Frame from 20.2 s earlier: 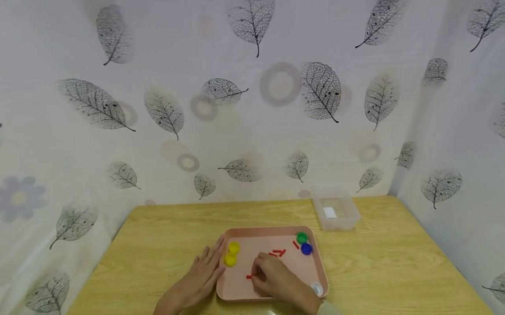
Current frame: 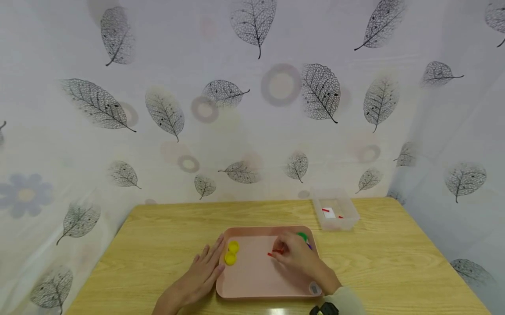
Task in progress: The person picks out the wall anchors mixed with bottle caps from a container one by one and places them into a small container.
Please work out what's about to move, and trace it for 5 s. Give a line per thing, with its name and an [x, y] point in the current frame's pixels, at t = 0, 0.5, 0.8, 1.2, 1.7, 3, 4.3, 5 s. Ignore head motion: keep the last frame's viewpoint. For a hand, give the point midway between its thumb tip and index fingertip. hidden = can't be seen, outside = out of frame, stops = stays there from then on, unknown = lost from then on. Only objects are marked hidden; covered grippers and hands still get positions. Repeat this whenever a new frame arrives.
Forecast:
red wall anchor: [271, 255] [272, 255] [271, 256] [271, 258] [271, 251] [290, 224] [328, 202] [339, 201]
right hand: [273, 254] [273, 258] [272, 260] [272, 261] [274, 254] [295, 229] [332, 207] [342, 205]

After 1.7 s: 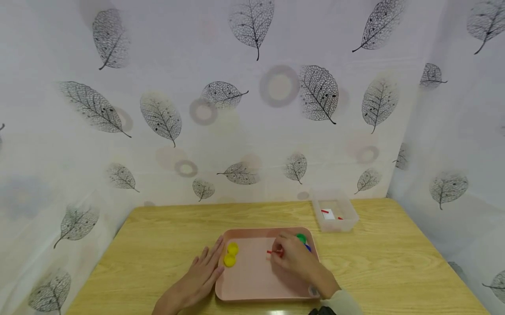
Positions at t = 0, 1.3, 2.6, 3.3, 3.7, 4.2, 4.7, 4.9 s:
red wall anchor: [270, 252] [289, 225] [327, 203] [337, 202] [338, 206] [334, 208] [332, 215] [330, 216]
right hand: [273, 255] [294, 230] [331, 207] [341, 206] [341, 210] [338, 213] stops

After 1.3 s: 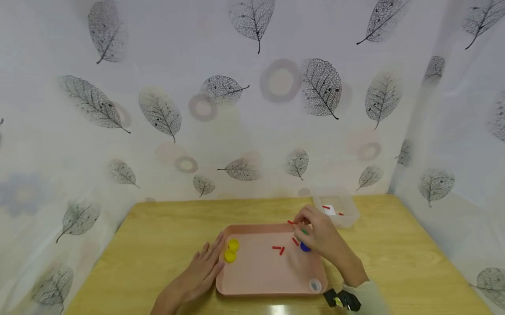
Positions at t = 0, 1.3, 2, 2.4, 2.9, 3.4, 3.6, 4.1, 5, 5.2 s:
red wall anchor: [290, 222] [329, 200] [339, 199] [340, 203] [336, 205] [334, 212] [332, 213] [328, 215] stops
right hand: [295, 228] [333, 205] [343, 203] [343, 207] [340, 210] [339, 209] [339, 210] [341, 206] [304, 225] [301, 230]

